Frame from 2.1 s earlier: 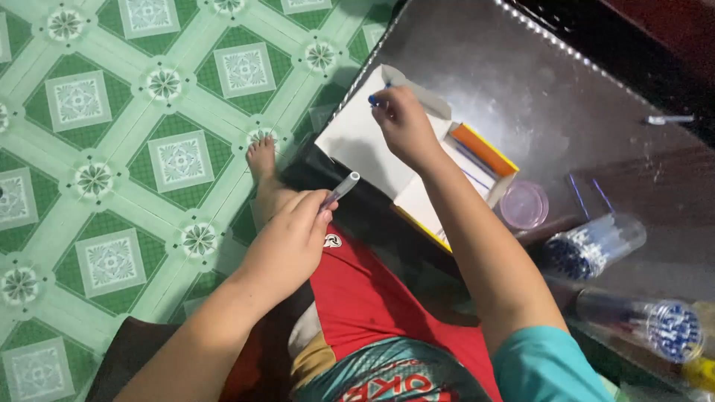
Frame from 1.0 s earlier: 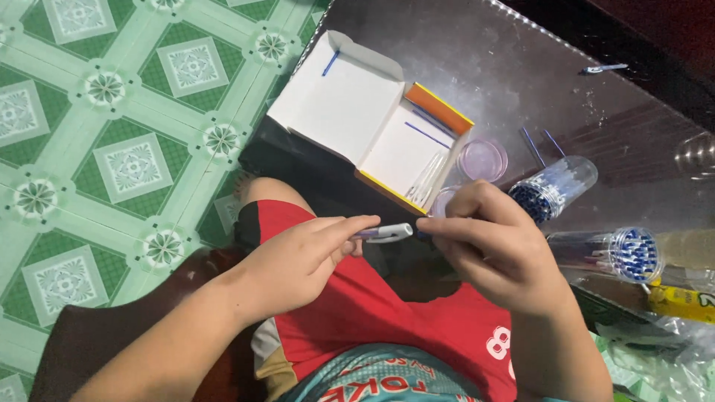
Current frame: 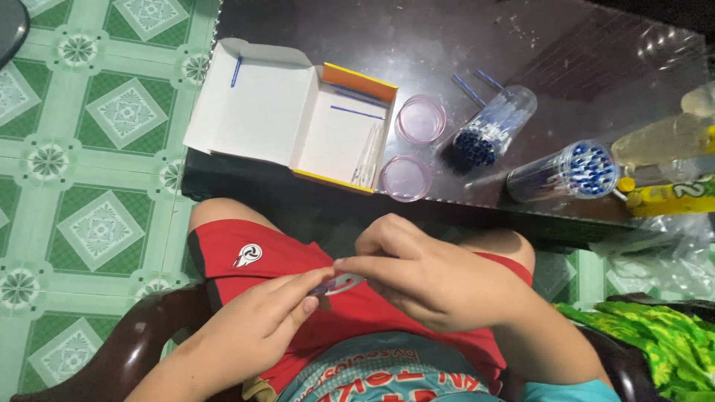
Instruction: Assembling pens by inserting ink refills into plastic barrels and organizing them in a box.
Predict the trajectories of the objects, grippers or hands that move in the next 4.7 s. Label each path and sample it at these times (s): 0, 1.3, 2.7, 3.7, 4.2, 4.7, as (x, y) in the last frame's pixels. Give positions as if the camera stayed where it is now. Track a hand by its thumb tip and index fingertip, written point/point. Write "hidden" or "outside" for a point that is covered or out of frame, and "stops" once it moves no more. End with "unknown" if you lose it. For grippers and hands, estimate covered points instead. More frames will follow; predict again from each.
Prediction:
clear pen barrel with white end and blue refill: (335, 285) (337, 300) (358, 293) (360, 294) (339, 265) (339, 250)
small blue pen cap: hidden (363, 297) (380, 284) (372, 269) (368, 259) hidden
left hand: (313, 303)/(328, 271) (310, 318)/(332, 292) (325, 314)/(346, 288) (324, 312)/(350, 282) (309, 282)/(318, 268) (306, 263)/(317, 244)
right hand: (380, 279)/(337, 263) (370, 296)/(363, 290) (388, 292)/(382, 279) (381, 278)/(392, 300) (385, 266)/(374, 257) (374, 252)/(369, 235)

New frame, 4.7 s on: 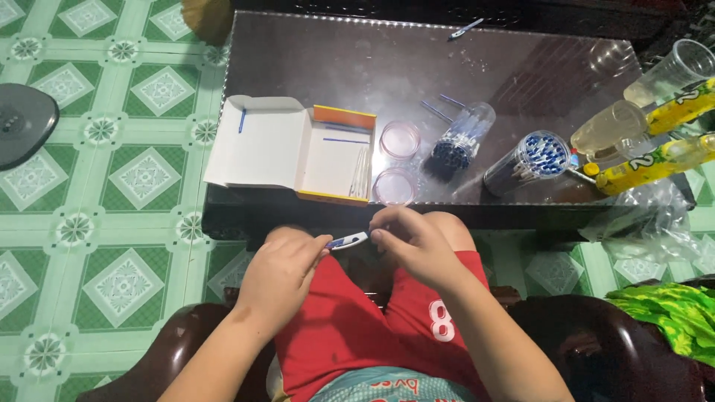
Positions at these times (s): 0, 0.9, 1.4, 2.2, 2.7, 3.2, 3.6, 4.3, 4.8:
clear pen barrel with white end and blue refill: (346, 241) (341, 243) (425, 200) (471, 170) (469, 172) (471, 162) hidden hidden hidden
left hand: (321, 255)/(328, 240) (314, 258)/(321, 240) (309, 253)/(305, 220) (319, 265)/(317, 241) (336, 331)/(344, 316) (327, 257)/(327, 263) (332, 253)/(327, 259) (342, 248)/(335, 249) (344, 237)/(337, 235)
right hand: (375, 237)/(370, 225) (368, 232)/(366, 228) (442, 207)/(438, 199) (463, 184)/(470, 172) (464, 188)/(468, 176) (462, 174)/(469, 162) (469, 173)/(478, 177) (464, 235)/(469, 222) (473, 179)/(479, 141)

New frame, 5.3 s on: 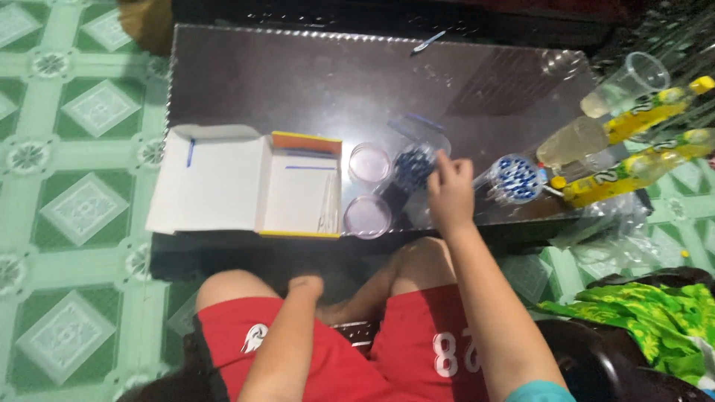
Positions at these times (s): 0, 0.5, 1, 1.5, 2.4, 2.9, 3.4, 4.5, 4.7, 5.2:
clear plastic jar of blue pens: (420, 164) (426, 150) (431, 155) (430, 146) stops
clear plastic pen barrel: hidden hidden hidden hidden hidden hidden hidden hidden (321, 188) (307, 196)
left hand: (320, 288)/(314, 287) (301, 323)/(318, 296) (312, 297)/(325, 279) (323, 298)/(333, 279) (263, 275)/(283, 253) (254, 276)/(255, 277) (255, 282)/(262, 277) (321, 213)/(308, 214) (317, 211)/(309, 210) (315, 209)/(312, 198)
right hand: (437, 174)/(438, 153) (459, 145)/(445, 146) (465, 145)/(472, 148) (367, 286)/(384, 277) (324, 284)/(333, 269) (358, 233)/(354, 228) (390, 202)/(382, 195) (389, 204)/(380, 199) (383, 215)/(375, 216) (354, 227)/(351, 216)

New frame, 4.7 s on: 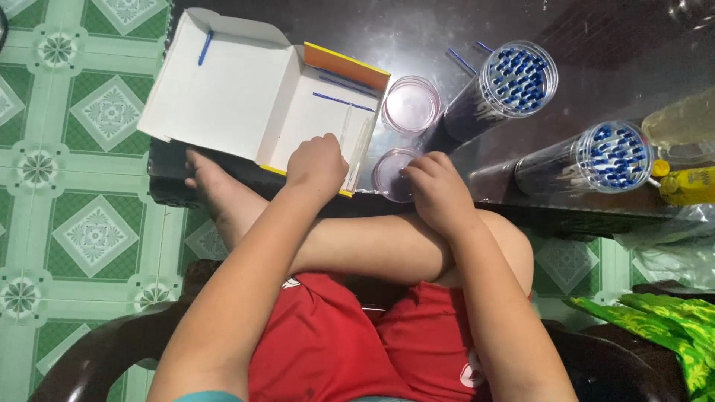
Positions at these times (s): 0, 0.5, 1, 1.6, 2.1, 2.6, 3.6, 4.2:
clear plastic pen barrel: (345, 128) (326, 136) (348, 137) (360, 129) (381, 146) (378, 149) (283, 187) (290, 190)
thin blue ink refill: (343, 102) (343, 102) (343, 102) (343, 102) (343, 102) (343, 102) (342, 89) (321, 128)
left hand: (335, 157)/(327, 154) (333, 154)/(332, 139) (340, 145)/(335, 141) (361, 138)/(368, 122) (367, 150)/(383, 145) (366, 154)/(379, 148) (300, 132)/(323, 138) (312, 136)/(328, 149)
right hand: (414, 175)/(405, 175) (376, 183)/(375, 170) (375, 172)/(379, 161) (384, 166)/(381, 157) (402, 151)/(396, 147) (382, 150)/(389, 130) (353, 73)/(357, 50) (330, 110)/(327, 96)

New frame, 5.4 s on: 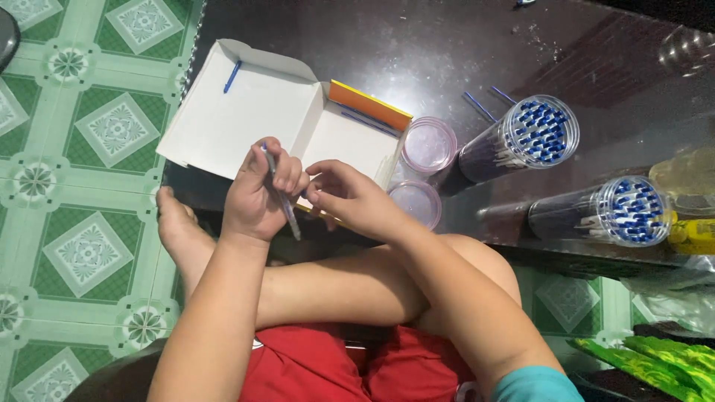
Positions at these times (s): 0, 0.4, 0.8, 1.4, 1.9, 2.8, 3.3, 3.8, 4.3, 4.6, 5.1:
clear plastic pen barrel: (280, 192) (288, 191) (306, 205) (326, 199) (329, 199) (333, 185) (335, 187) (331, 172) (334, 174) (340, 171) (623, 133)
thin blue ink refill: (278, 186) (285, 188) (340, 166) (347, 181) (339, 186) hidden hidden hidden hidden hidden hidden
left hand: (255, 144)/(277, 148) (257, 150)/(284, 148) (317, 165)/(333, 163) (335, 183)/(348, 186) (339, 188)/(344, 191) (340, 186)/(341, 185) (334, 195)/(336, 187) (332, 179)/(329, 170) (335, 180)/(333, 169) (339, 180)/(336, 165) (338, 180)/(339, 176)
right hand: (311, 200)/(304, 175) (310, 191)/(308, 161) (360, 160)/(350, 152) (365, 170)/(354, 173) (352, 181)/(338, 184) (346, 173)/(342, 175) (344, 173)/(345, 197) (351, 171)/(339, 161) (346, 165)/(344, 158) (358, 158)/(356, 150) (700, 138)/outside

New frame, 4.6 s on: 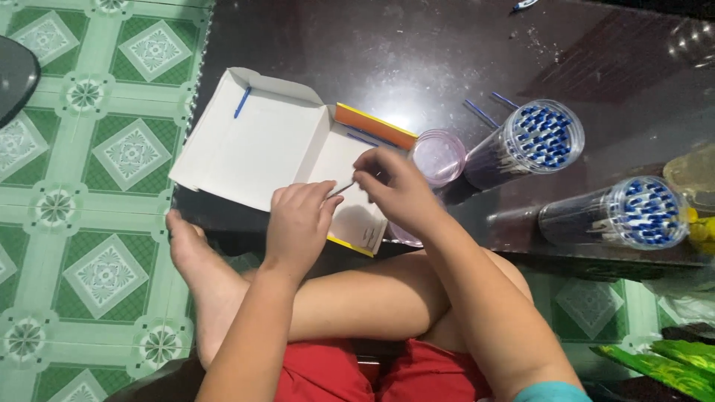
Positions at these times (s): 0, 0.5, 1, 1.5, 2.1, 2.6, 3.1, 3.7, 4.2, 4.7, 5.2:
clear plastic pen barrel: (341, 190) (620, 142) (542, 143) (544, 145) hidden hidden hidden hidden hidden hidden hidden
left hand: (341, 198)/(337, 184) (339, 198)/(341, 193) (341, 200)/(342, 204) (318, 242)/(325, 236) (276, 289)/(265, 265) (307, 306)/(299, 278) (344, 320)/(340, 307) (346, 235)/(355, 218) (378, 220)/(366, 185) (390, 258)/(396, 235) (403, 285)/(399, 267)
right hand: (358, 177)/(356, 168) (701, 144)/outside (534, 136)/(527, 136) (543, 169)/(540, 150) (386, 247)/(377, 232) (388, 248)/(385, 236) (448, 256)/(449, 246) (448, 257)/(449, 253) (423, 247)/(416, 242) (433, 242)/(426, 236) (429, 244)/(434, 217)

